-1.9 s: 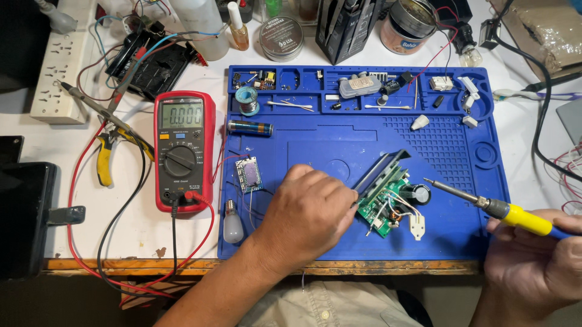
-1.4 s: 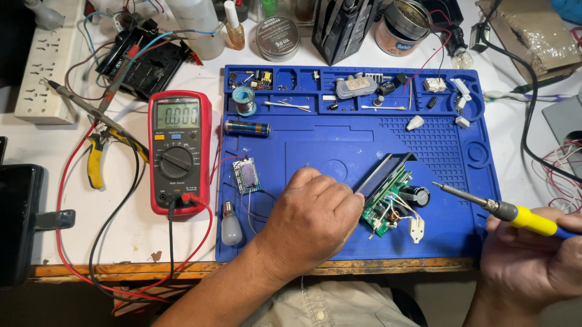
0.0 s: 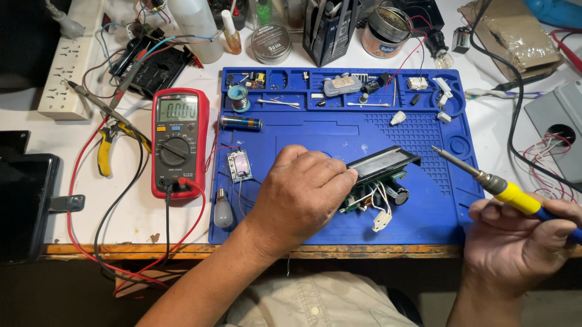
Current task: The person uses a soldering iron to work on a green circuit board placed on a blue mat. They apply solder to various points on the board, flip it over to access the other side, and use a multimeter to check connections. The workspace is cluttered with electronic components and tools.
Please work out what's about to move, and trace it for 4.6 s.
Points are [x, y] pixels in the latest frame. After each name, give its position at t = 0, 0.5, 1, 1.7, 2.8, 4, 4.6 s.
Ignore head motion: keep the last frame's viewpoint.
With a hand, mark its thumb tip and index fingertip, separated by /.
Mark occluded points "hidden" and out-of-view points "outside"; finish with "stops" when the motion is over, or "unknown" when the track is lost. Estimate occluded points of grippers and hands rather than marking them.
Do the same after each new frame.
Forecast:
yellow and blue soldering iron: [511, 194] [507, 193] [539, 128] outside stops
green circuit board with black panel: [377, 183] [363, 183] stops
left hand: [350, 170]/[347, 180] [329, 174]/[315, 183] [331, 202]/[328, 185] [320, 216]/[317, 206] [316, 213]/[316, 208] [294, 285]/[279, 291] [284, 267]/[287, 273]
right hand: [567, 230]/[551, 206] [555, 221]/[544, 200] outside/[572, 127] outside [459, 123]/[467, 115] [432, 189]/[432, 168] [412, 196]/[410, 180]

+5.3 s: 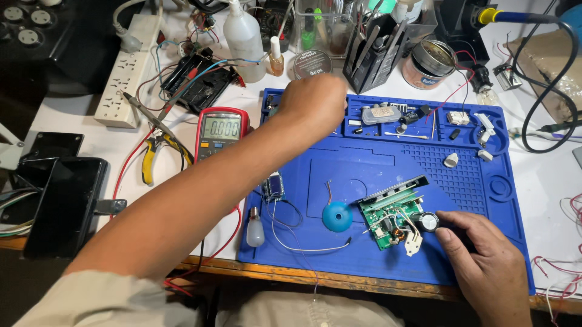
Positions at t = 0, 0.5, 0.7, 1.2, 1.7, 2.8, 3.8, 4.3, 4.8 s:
small white connector: hidden hidden hidden hidden [320, 243] [336, 243] [350, 227] [370, 217] [374, 217]
left hand: [330, 107]/[333, 112] [329, 96]/[337, 101] [334, 112]/[338, 110] [313, 225]/[302, 225] [315, 249]/[317, 242] [329, 248]/[331, 243] [346, 225]/[338, 238] [365, 216]/[360, 221] [368, 217]/[360, 225]

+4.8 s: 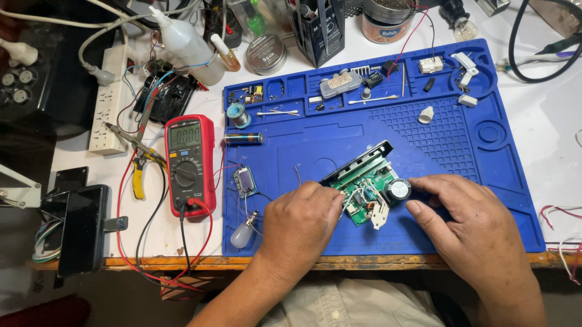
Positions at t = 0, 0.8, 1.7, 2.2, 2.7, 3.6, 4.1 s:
green circuit board with black panel: [366, 187] [366, 188] [363, 185] [367, 187] [374, 188] [387, 200] [394, 210]
left hand: [338, 194]/[331, 204] [334, 200]/[341, 195] [339, 203]/[329, 168] [333, 190]/[333, 178] [342, 190]/[337, 182] [340, 198]/[349, 165] [346, 211]/[350, 191]
right hand: [410, 207]/[411, 184] [411, 208]/[410, 183] [412, 203]/[411, 182] [413, 198]/[409, 180] [426, 195]/[422, 177] [420, 225]/[433, 176] [419, 231]/[428, 184]

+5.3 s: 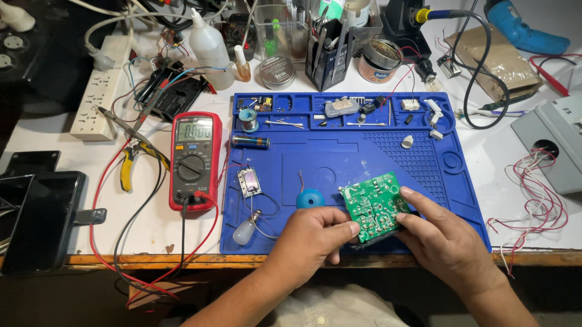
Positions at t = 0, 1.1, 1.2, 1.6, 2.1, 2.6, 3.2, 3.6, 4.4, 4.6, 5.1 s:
yellow and blue soldering iron: [425, 15] [425, 15] [425, 15] [425, 15] [425, 15] [425, 15] [425, 15] [425, 15] [423, 17] [438, 7] [425, 172]
small spool of solder wire: [247, 120] [247, 120] [247, 120] [247, 118] [324, 141] [328, 141] [346, 150] [321, 157] stops
right hand: [396, 230]/[402, 216] [355, 133]/[348, 113] [328, 136]/[321, 118] [256, 124]/[245, 109] [345, 123]/[353, 119] [334, 157]/[345, 159] [371, 165]/[379, 167] [344, 166]/[339, 158] [436, 14]/[445, 2] outside [458, 175]/[450, 171]

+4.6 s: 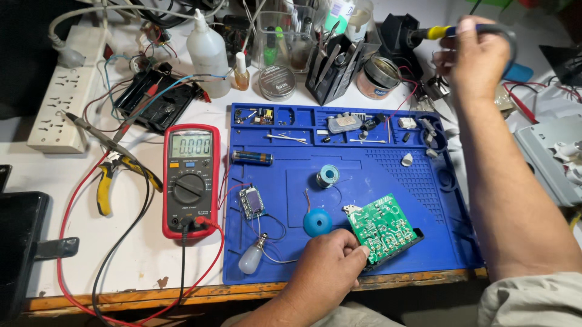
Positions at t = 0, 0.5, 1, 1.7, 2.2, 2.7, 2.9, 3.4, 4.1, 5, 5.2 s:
yellow and blue soldering iron: [438, 33] [430, 192] [416, 195] [414, 194] [413, 194] [445, 220] [458, 243] [452, 247] [451, 244] [450, 250] [458, 252]
right hand: [472, 18]/[466, 22] [463, 197]/[453, 192] [447, 199]/[440, 194] [447, 199]/[440, 194] [445, 199]/[438, 194] [486, 220]/[474, 214] [499, 243]/[486, 235] [490, 247]/[477, 241] [491, 246]/[478, 235] [491, 258]/[480, 244] [500, 260]/[488, 246]

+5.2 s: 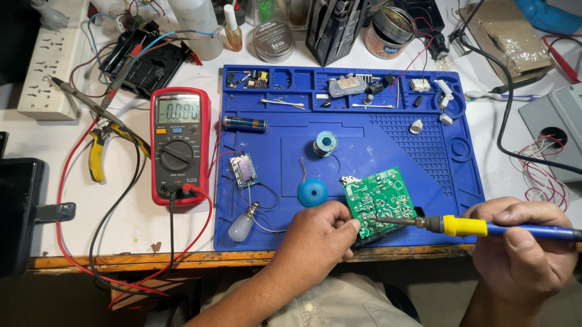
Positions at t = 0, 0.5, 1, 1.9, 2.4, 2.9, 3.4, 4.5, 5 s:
yellow and blue soldering iron: [465, 226] [458, 225] [461, 205] [478, 203] [469, 200] [474, 195] [423, 160] [463, 232] [455, 228]
small spool of solder wire: [325, 144] [325, 144] [325, 144] [325, 144] [325, 144] [330, 142] [360, 191] [338, 223] [343, 222]
left hand: [355, 224]/[352, 234] [355, 224]/[351, 235] [355, 223]/[353, 233] [356, 222]/[352, 232] [359, 218]/[350, 238] [325, 157]/[333, 121] [374, 212]/[359, 179] [339, 233]/[349, 205] [336, 234]/[352, 206]
right hand: [514, 237]/[502, 221] [508, 233]/[496, 218] [506, 211]/[491, 200] [523, 213]/[503, 199] [513, 210]/[495, 197] [520, 206]/[503, 193] [411, 213]/[428, 196] [534, 257]/[499, 236] [521, 241]/[492, 231]

